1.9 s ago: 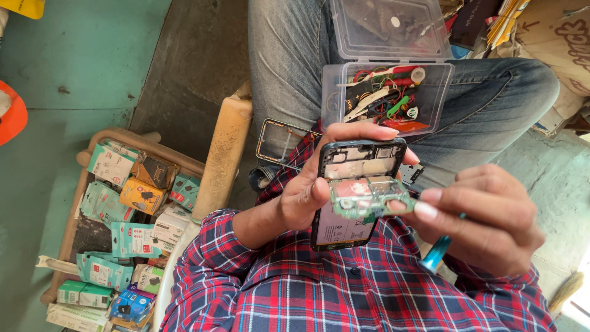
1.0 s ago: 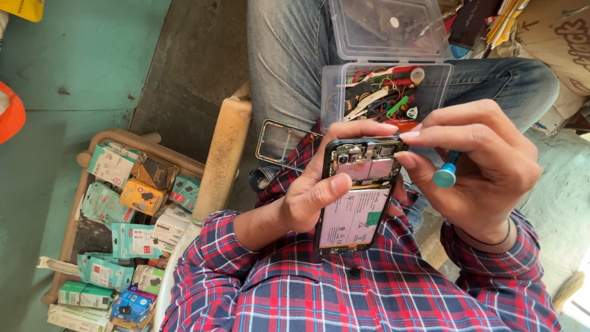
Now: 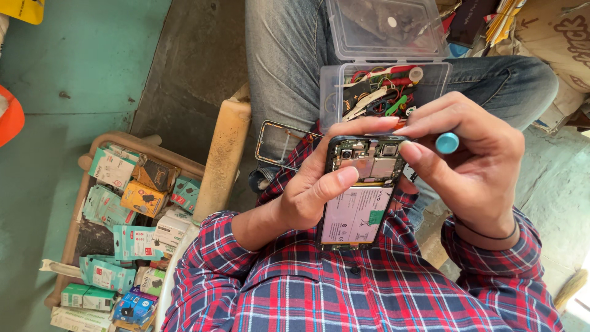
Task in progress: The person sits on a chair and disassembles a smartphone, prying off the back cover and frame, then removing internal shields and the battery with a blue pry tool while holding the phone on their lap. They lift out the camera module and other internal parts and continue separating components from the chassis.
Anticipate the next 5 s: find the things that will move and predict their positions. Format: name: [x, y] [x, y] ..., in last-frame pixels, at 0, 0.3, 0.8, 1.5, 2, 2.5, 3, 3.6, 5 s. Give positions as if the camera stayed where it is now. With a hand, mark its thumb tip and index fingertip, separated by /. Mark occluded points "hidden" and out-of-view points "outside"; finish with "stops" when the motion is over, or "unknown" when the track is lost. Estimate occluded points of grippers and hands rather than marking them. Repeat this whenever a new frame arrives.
opened smartphone: [360, 193] [360, 191] [358, 171] [359, 172] [359, 172] [363, 174] [365, 174] [363, 165] [364, 169]
blue screwdriver: [449, 144] [458, 140] [464, 149] [472, 159] [464, 148] [453, 143] [458, 140] [453, 149] [459, 146]
left hand: [351, 172]/[379, 127] [351, 171]/[377, 130] [357, 165]/[363, 141] [366, 168]/[366, 143] [366, 166]/[364, 141] [368, 164]/[365, 144] [370, 164]/[367, 145] [360, 157]/[368, 142] [363, 151]/[368, 137]
right hand: [404, 143]/[409, 130] [410, 146]/[413, 136] [404, 145]/[413, 132] [401, 151]/[413, 137] [401, 154]/[411, 136] [399, 166]/[404, 146] [401, 166]/[405, 147] [395, 159]/[406, 143] [399, 154]/[410, 145]

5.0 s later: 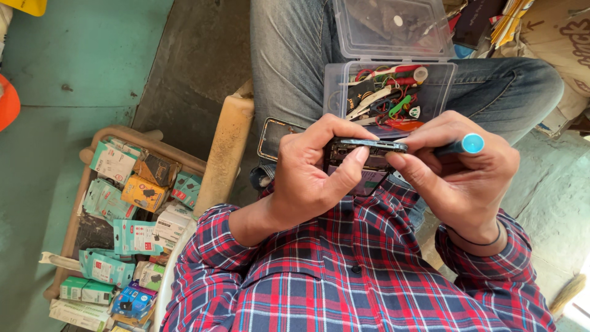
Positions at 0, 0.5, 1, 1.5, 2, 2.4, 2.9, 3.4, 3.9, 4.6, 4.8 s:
opened smartphone: [362, 168] [361, 172] [358, 171] [357, 172] [364, 171] [368, 175] [370, 174] stops
green phone circuit board: [366, 157] [364, 153] [362, 147] [362, 137] [372, 144] [376, 143] [380, 142] [382, 142] [382, 146] [382, 147] [383, 151]
blue screwdriver: [457, 147] [449, 131] [444, 123] [435, 111] [434, 126] [437, 121] [442, 122] [436, 120] [441, 124] [443, 131] [445, 139]
left hand: [362, 150]/[367, 137] [357, 146]/[368, 135] [363, 135]/[366, 125] [351, 142]/[353, 132] [357, 148]/[360, 136] [345, 140]/[364, 138] [351, 150]/[367, 133] [334, 136]/[368, 134] [348, 168]/[373, 127] [351, 170]/[367, 130] [357, 170]/[368, 133]
right hand: [398, 154]/[409, 145] [393, 151]/[405, 144] [390, 142]/[401, 137] [393, 135]/[397, 121] [383, 149]/[392, 139] [386, 148]/[397, 142] [389, 146]/[399, 142] [386, 145]/[393, 137] [386, 149]/[395, 146] [384, 152]/[396, 148] [384, 157]/[395, 148]

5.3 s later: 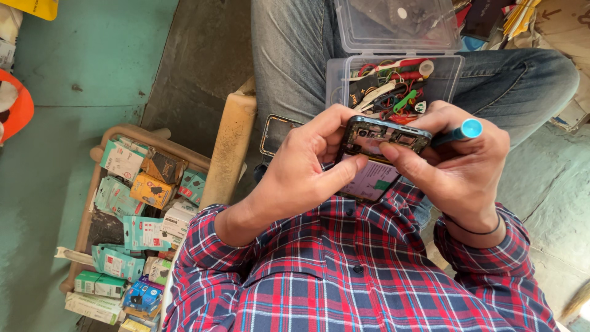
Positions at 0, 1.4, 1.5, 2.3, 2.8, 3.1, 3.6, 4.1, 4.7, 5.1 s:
opened smartphone: [380, 162] [390, 169] [389, 170] [388, 169] [385, 167] [389, 170] [392, 167] [395, 167] [401, 177] [405, 188]
green phone circuit board: [387, 143] [400, 157] [400, 156] [397, 148] [394, 149] [398, 150] [401, 148] [415, 159] [415, 180] [417, 193]
blue screwdriver: [454, 135] [483, 157] [483, 153] [478, 135] [475, 142] [482, 146] [488, 143] [519, 165] [527, 200] [528, 222]
left hand: [362, 162]/[370, 132] [368, 174]/[376, 133] [369, 173]/[375, 132] [366, 171]/[378, 126] [365, 167]/[373, 131] [367, 170]/[374, 129] [370, 169]/[368, 117] [369, 174]/[381, 170] [366, 172]/[371, 171] [372, 192]/[369, 186]
right hand: [389, 150]/[403, 139] [404, 162]/[422, 147] [403, 161]/[422, 145] [400, 153]/[416, 143] [398, 156]/[415, 138] [401, 156]/[420, 140] [406, 154]/[426, 143] [415, 168]/[443, 156] [414, 182]/[441, 162] [409, 193]/[440, 173]

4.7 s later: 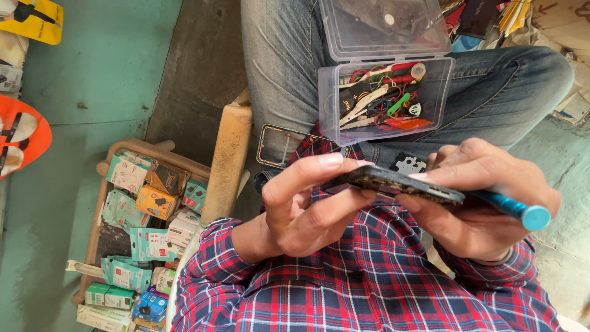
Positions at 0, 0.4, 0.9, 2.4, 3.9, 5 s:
opened smartphone: [392, 186] [396, 197] [395, 193] [381, 167] [373, 162] [371, 152]
green phone circuit board: [406, 188] [408, 201] [404, 197] [392, 157] [383, 149] [381, 128]
blue screwdriver: [509, 206] [510, 226] [503, 223] [476, 161] [461, 151] [456, 115]
left hand: [360, 181]/[364, 182] [366, 201]/[362, 196] [363, 182]/[355, 188] [361, 172]/[322, 141] [370, 169]/[341, 123] [373, 149]/[338, 109]
right hand: [404, 191]/[429, 171] [400, 200]/[428, 182] [399, 196]/[426, 177] [393, 163]/[416, 149] [385, 156]/[404, 142] [386, 134]/[404, 128]

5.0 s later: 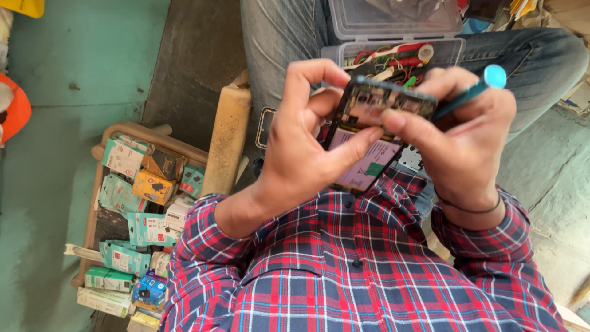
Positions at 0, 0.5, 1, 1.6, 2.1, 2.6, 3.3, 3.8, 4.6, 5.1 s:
opened smartphone: [374, 135] [366, 132] [361, 129] [363, 128] [363, 131] [365, 130] [363, 131] [367, 122] [366, 141] [367, 144]
green phone circuit board: [386, 109] [375, 87] [369, 82] [369, 77] [368, 78] [370, 78] [370, 78] [373, 81] [370, 99] [371, 104]
blue screwdriver: [468, 94] [440, 58] [429, 53] [427, 46] [423, 49] [425, 48] [426, 50] [430, 52] [477, 122] [447, 177]
left hand: [377, 131]/[340, 87] [379, 111]/[341, 66] [373, 104]/[342, 56] [371, 98]/[343, 57] [369, 97]/[347, 60] unknown
right hand: [391, 116]/[411, 109] [388, 91]/[400, 91] [383, 84]/[392, 80] [382, 75]/[387, 72] [381, 75]/[379, 71] [383, 74]/[379, 70] [383, 75]/[384, 73] [384, 81]/[387, 72] [418, 125]/[421, 111] [407, 132]/[422, 123]

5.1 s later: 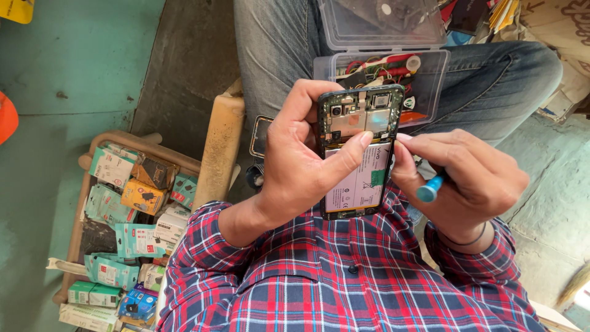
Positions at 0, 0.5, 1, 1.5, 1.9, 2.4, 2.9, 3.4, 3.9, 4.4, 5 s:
green phone circuit board: [360, 114] [363, 118] [359, 122] [358, 121] [353, 113] [354, 114] [353, 114] [350, 113] [348, 109] [353, 116] [353, 116]
blue screwdriver: [435, 184] [414, 191] [453, 154] [453, 136] [440, 129] [443, 143] [423, 188] [399, 209] [430, 209] [461, 139] [456, 137]
left hand: [368, 137]/[345, 101] [368, 141]/[346, 105] [368, 145]/[344, 112] [367, 143]/[343, 109] [364, 136]/[340, 99] [365, 135]/[340, 100] [363, 135]/[338, 98] [360, 135]/[335, 104] [359, 130]/[332, 101] [365, 140]/[337, 107] [364, 138]/[336, 104]
right hand: [396, 141]/[410, 132] [394, 141]/[410, 138] [401, 142]/[409, 143] [402, 140]/[404, 145] [402, 135]/[401, 142] [401, 141]/[403, 141] [394, 143]/[404, 135] [390, 163]/[393, 152] [397, 170]/[397, 158] [405, 136]/[407, 131] [403, 136]/[405, 134]

